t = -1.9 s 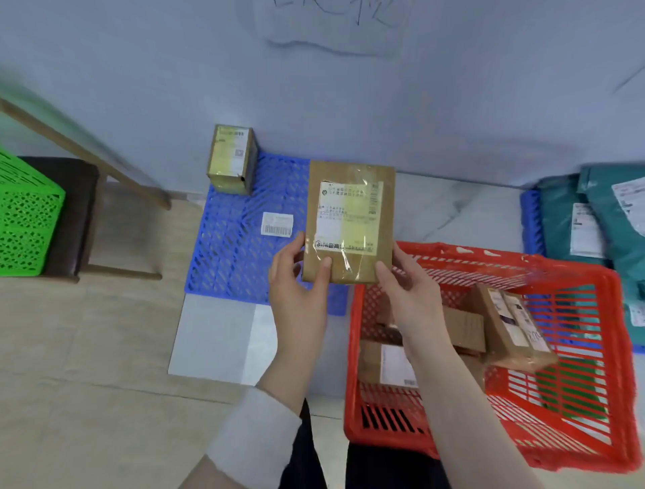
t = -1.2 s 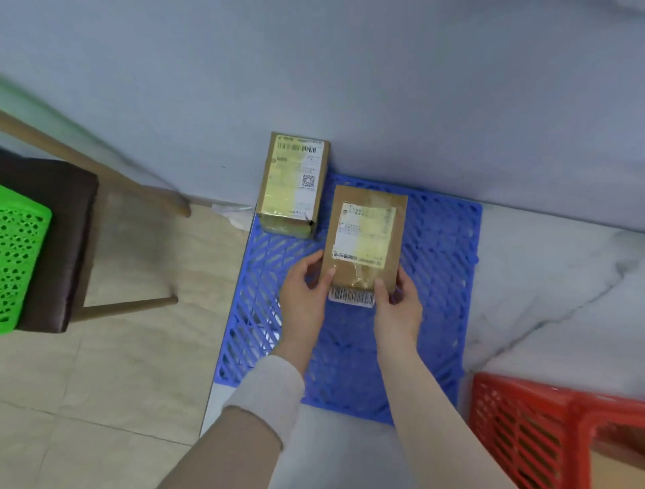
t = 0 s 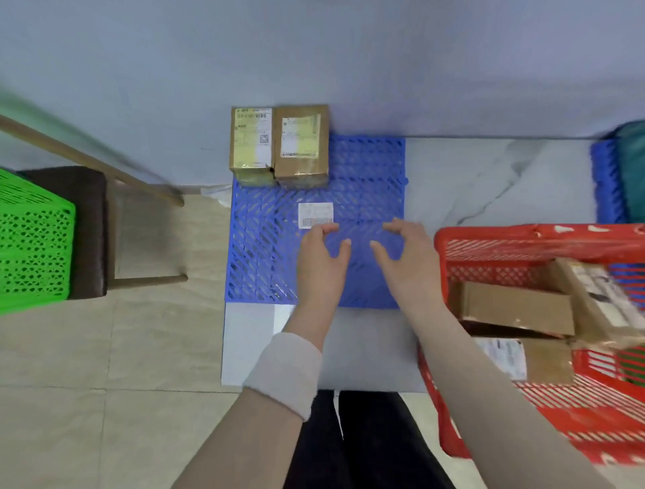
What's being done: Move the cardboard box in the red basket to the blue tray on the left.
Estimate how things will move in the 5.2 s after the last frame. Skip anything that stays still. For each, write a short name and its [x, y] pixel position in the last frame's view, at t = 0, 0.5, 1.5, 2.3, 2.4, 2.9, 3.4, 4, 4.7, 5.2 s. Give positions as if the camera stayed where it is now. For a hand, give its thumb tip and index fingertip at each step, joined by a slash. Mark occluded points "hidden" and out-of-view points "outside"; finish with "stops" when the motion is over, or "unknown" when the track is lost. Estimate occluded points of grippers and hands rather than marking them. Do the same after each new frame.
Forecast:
cardboard box with torn taped seam: [515, 310] [515, 310] [523, 308] [560, 361] [536, 365] [373, 309] [249, 256] [255, 229] stops
left hand: [346, 240]/[336, 227] [583, 358]/[577, 326] [496, 324]/[494, 275] [503, 346]/[454, 290] [478, 337]/[413, 287] [356, 334]/[349, 317] [225, 255]/[224, 254] [238, 244]/[229, 230] [408, 319]/[402, 287] [598, 355]/[582, 319]
right hand: [373, 243]/[382, 226] [614, 364]/[620, 334] [547, 336]/[547, 284] [631, 399]/[629, 344] [622, 404]/[602, 344] [420, 339]/[412, 327] [267, 275]/[261, 285] [271, 253]/[270, 254] [460, 326]/[470, 297] [638, 367]/[642, 353]

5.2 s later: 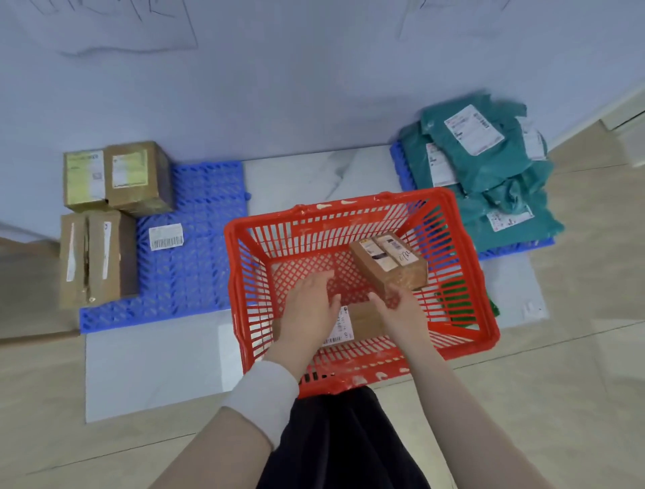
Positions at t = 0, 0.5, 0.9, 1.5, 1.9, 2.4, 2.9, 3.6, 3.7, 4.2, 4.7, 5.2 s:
small cardboard box marked 8732: [388, 263] [388, 263] [383, 265] [392, 269] [291, 269] [186, 184] [196, 188] [197, 173] stops
left hand: [338, 290]/[331, 267] [384, 280]/[366, 275] [383, 264]/[367, 268] [383, 274]/[361, 268] [255, 292]/[242, 270] [150, 206]/[144, 196] [178, 202]/[170, 195] [182, 191]/[185, 210] [181, 190]/[181, 211] [186, 208]/[173, 202] [311, 301]/[307, 281] [307, 330]/[286, 313]
right hand: [367, 292]/[386, 285] [416, 264]/[417, 286] [409, 262]/[405, 279] [413, 280]/[413, 290] [307, 298]/[316, 287] [197, 204]/[195, 198] [208, 195]/[208, 194] [209, 187]/[214, 194] [201, 184]/[211, 193] [211, 203]/[222, 183] [358, 296]/[361, 270] [375, 320]/[392, 302]

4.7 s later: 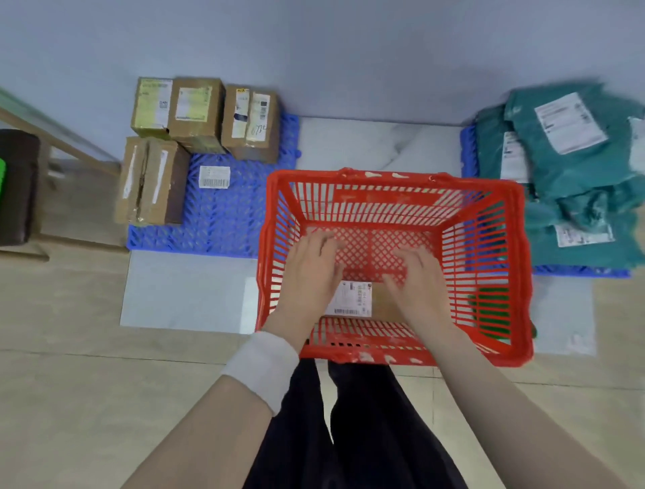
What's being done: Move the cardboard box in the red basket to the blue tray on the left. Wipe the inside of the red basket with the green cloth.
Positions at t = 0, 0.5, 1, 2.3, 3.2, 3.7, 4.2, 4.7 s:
long narrow cardboard box with white label: [363, 300] [359, 302] [380, 283] [228, 166] stops
left hand: [336, 266]/[337, 246] [326, 297]/[309, 275] [342, 265]/[307, 247] [173, 156]/[155, 149] [190, 151]/[170, 142] [225, 189]/[220, 163] [419, 297]/[420, 265] [616, 358]/[620, 325]
right hand: [386, 274]/[395, 249] [397, 305]/[420, 293] [423, 278]/[444, 275] [244, 152]/[284, 148] [243, 159]/[283, 155] [255, 198]/[275, 171] [442, 312]/[459, 283] [618, 365]/[641, 347]

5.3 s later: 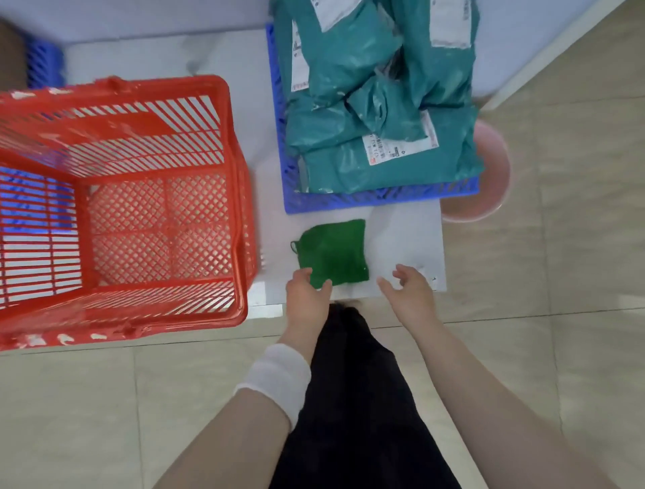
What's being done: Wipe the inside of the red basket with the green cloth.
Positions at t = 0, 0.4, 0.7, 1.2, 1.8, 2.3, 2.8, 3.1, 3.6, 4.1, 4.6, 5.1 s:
green cloth: [334, 252] [335, 249] [354, 278] [255, 289] [14, 60] [5, 99] [40, 96] [18, 69] [44, 78] outside [60, 83] [78, 85]
left hand: [329, 281]/[310, 270] [322, 248]/[299, 250] [333, 261]/[328, 267] [211, 239]/[194, 249] outside outside outside outside outside outside outside outside
right hand: [378, 278]/[396, 265] [344, 243]/[364, 243] [369, 263]/[359, 263] [302, 240]/[249, 239] [21, 27]/outside outside/[3, 62] [6, 66]/[53, 85] outside/[44, 79] [14, 44]/[57, 76] outside/[22, 89] [50, 91]/[87, 83] [66, 95]/[94, 71]

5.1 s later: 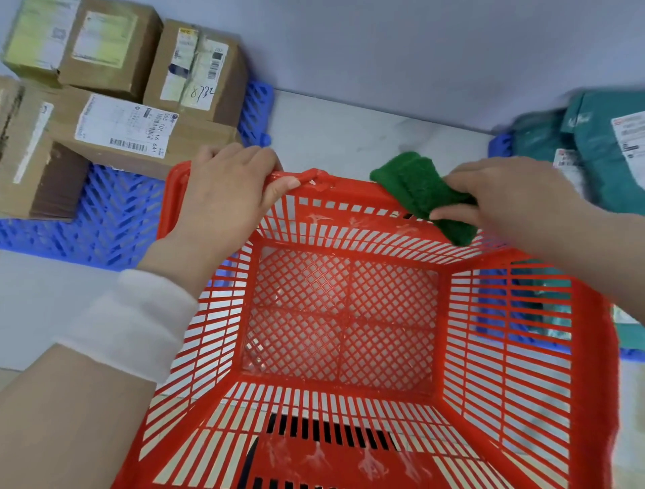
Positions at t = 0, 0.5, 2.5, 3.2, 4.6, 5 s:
green cloth: [423, 194] [421, 176] [343, 228] [403, 195] [349, 164] [321, 185]
left hand: [302, 174]/[273, 175] [307, 175]/[277, 173] [316, 182]/[290, 178] [317, 180]/[291, 180] [267, 176]/[262, 163] [275, 160]/[273, 145]
right hand: [417, 206]/[435, 180] [418, 164]/[436, 166] [357, 224]/[359, 201] [382, 189]/[396, 169] [340, 156]/[348, 142] [312, 183]/[319, 155]

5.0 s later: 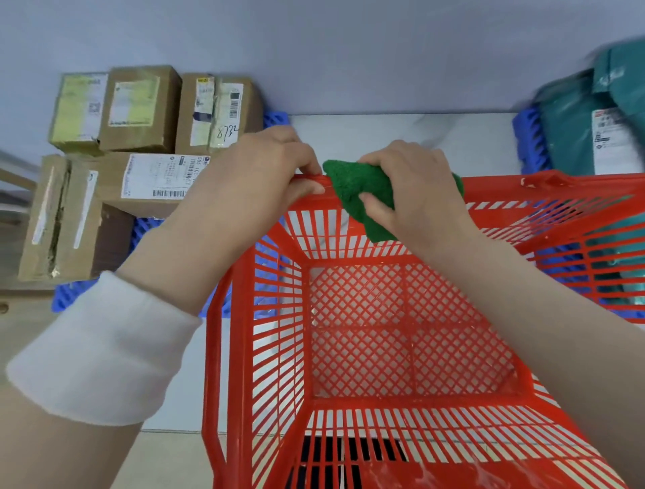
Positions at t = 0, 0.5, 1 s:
left hand: [323, 176]/[317, 164] [325, 181]/[317, 171] [324, 189]/[332, 169]
right hand: [359, 192]/[360, 164] [374, 200]/[353, 169] [378, 194]/[371, 157]

